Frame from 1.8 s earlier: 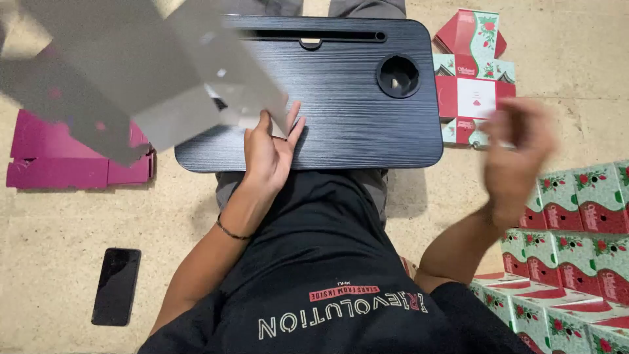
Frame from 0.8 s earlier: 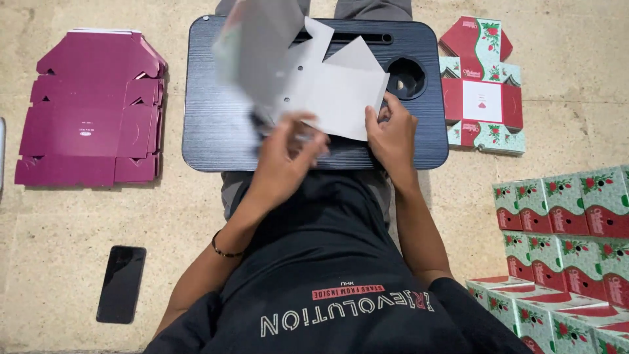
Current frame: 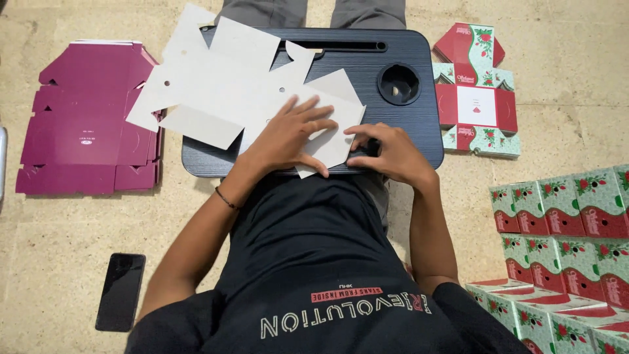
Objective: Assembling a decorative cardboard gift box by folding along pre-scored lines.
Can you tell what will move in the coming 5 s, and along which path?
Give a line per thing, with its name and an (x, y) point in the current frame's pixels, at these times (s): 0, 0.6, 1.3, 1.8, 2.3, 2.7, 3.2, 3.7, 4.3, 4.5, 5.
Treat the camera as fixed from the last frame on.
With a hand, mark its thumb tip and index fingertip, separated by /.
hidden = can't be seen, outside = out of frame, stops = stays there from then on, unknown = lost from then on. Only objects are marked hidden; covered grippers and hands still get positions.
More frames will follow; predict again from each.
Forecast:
red and green floral cardboard box blank: (236, 88) (236, 88) (237, 88) (236, 88) (237, 88) (236, 87) (235, 88) (237, 88) (237, 87) (258, 81) (304, 94)
left hand: (331, 180)/(337, 123) (332, 178)/(337, 133) (331, 181)/(334, 132) (331, 181)/(333, 131) (330, 181)/(333, 131) (331, 181)/(332, 132) (332, 181)/(332, 133) (332, 181)/(333, 137) (343, 173)/(348, 125) (354, 171)/(368, 137) (296, 81)/(299, 85)
right hand: (348, 163)/(344, 131) (351, 111)/(367, 91) (355, 110)/(367, 84) (356, 111)/(372, 80) (343, 133)/(356, 85) (337, 158)/(346, 102) (343, 138)/(361, 103) (344, 124)/(362, 102) (349, 106)/(359, 109) (373, 91)/(373, 105) (367, 93)/(379, 79)

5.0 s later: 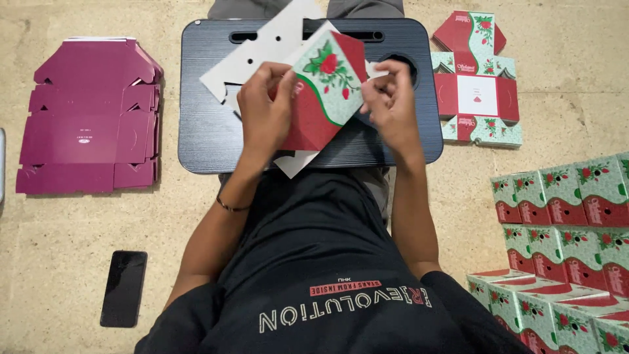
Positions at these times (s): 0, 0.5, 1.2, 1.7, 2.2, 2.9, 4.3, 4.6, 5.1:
red and green floral cardboard box blank: (300, 87) (288, 87) stops
left hand: (291, 73)/(294, 77) (288, 107)/(297, 92) (304, 117)/(299, 92) (304, 118)/(298, 92) (305, 118)/(298, 92) (305, 119)/(298, 93) (303, 120)/(297, 92) (303, 120)/(297, 93) (314, 134)/(296, 94)
right hand: (364, 84)/(375, 70) (329, 132)/(345, 100) (347, 112)/(369, 73) (342, 120)/(363, 79) (313, 144)/(334, 89) (332, 128)/(349, 86) (345, 118)/(365, 81) (304, 158)/(312, 103) (323, 134)/(339, 90)

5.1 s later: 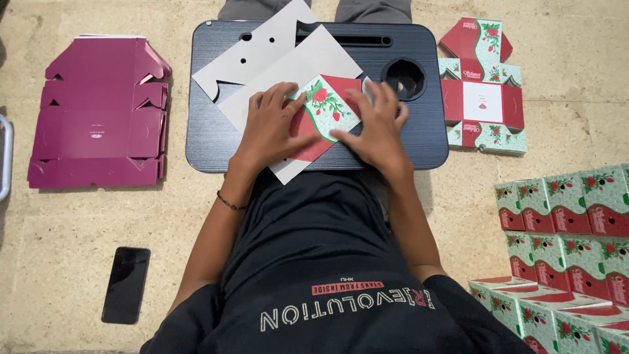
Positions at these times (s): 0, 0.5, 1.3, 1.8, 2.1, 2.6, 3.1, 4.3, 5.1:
red and green floral cardboard box blank: (294, 88) (299, 85) (313, 86) (304, 91) (297, 99) (295, 102) (296, 98) (284, 108) (282, 109)
left hand: (321, 135)/(304, 96) (311, 161)/(319, 113) (293, 118)/(300, 109) (314, 135)/(300, 95) (313, 145)/(309, 107) (327, 150)/(323, 109) (316, 124)/(314, 118) (308, 139)/(308, 122) (302, 131)/(309, 122)
right hand: (330, 136)/(347, 93) (361, 103)/(380, 87) (356, 110)/(354, 107) (377, 101)/(394, 92) (349, 116)/(340, 101) (328, 137)/(318, 129) (330, 136)/(333, 108) (336, 117)/(351, 120) (301, 155)/(323, 141)

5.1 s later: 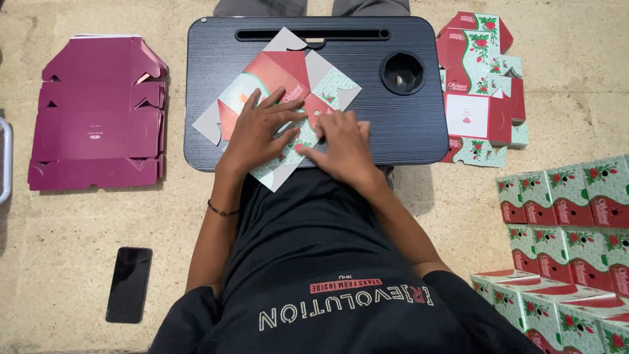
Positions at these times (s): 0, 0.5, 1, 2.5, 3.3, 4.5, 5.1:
red and green floral cardboard box blank: (279, 106) (281, 106) (280, 63) (286, 73) (308, 88) (303, 98) (303, 98)
left hand: (299, 129)/(307, 120) (263, 102)/(266, 106) (188, 55)/(194, 71) (233, 76)/(259, 75) (263, 80)/(264, 43) (302, 114)/(287, 75) (302, 116)/(287, 78)
right hand: (300, 153)/(321, 138) (332, 124)/(348, 121) (306, 143)/(364, 78) (317, 125)/(308, 104) (309, 149)/(304, 135) (320, 141)/(333, 109) (324, 134)/(339, 115)

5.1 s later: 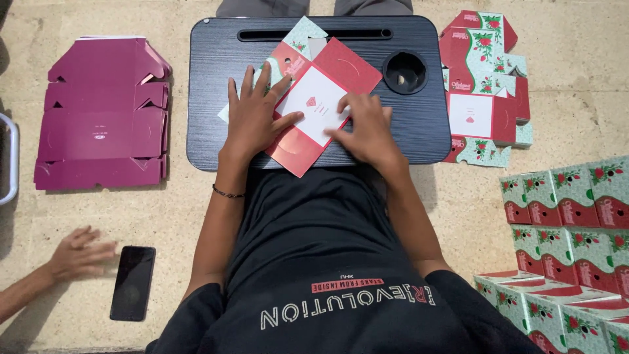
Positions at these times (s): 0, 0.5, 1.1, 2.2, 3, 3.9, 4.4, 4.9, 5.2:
red and green floral cardboard box blank: (304, 97) (304, 97) (303, 98) (293, 94) (317, 81) (363, 63) (284, 56) (299, 53) (321, 48)
left hand: (302, 115)/(288, 77) (302, 115)/(288, 77) (302, 116)/(288, 77) (249, 107)/(234, 74) (318, 117)/(318, 83) (312, 154)/(313, 145) (308, 151)/(306, 154) (310, 149)/(309, 141) (311, 147)/(307, 133)
right hand: (325, 133)/(340, 114) (318, 143)/(339, 122) (330, 131)/(346, 122) (337, 111)/(358, 108) (380, 128)/(368, 108) (408, 68)/(442, 55) (368, 94)/(372, 82) (342, 130)/(342, 120) (328, 145)/(321, 118)

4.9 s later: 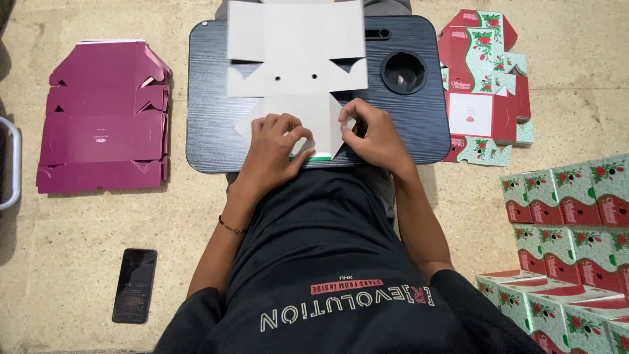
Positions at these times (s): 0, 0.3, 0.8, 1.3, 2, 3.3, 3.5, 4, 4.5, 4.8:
red and green floral cardboard box blank: (297, 54) (319, 49) (319, 49) (318, 50) (318, 51) (318, 49) (318, 49) (330, 52) (341, 63) (346, 73)
left hand: (310, 150)/(308, 142) (310, 149)/(306, 134) (319, 160)/(315, 129) (319, 160)/(315, 131) (319, 160)/(316, 130) (319, 160)/(316, 130) (320, 159)/(316, 130) (311, 147)/(309, 140) (296, 147)/(308, 115) (296, 154)/(309, 122)
right hand: (341, 131)/(340, 121) (327, 146)/(320, 119) (319, 135)/(332, 120) (321, 139)/(342, 126) (322, 155)/(346, 128) (323, 155)/(347, 131) (334, 110)/(352, 116) (362, 99)/(381, 68) (332, 125)/(341, 112) (349, 128)/(347, 123)

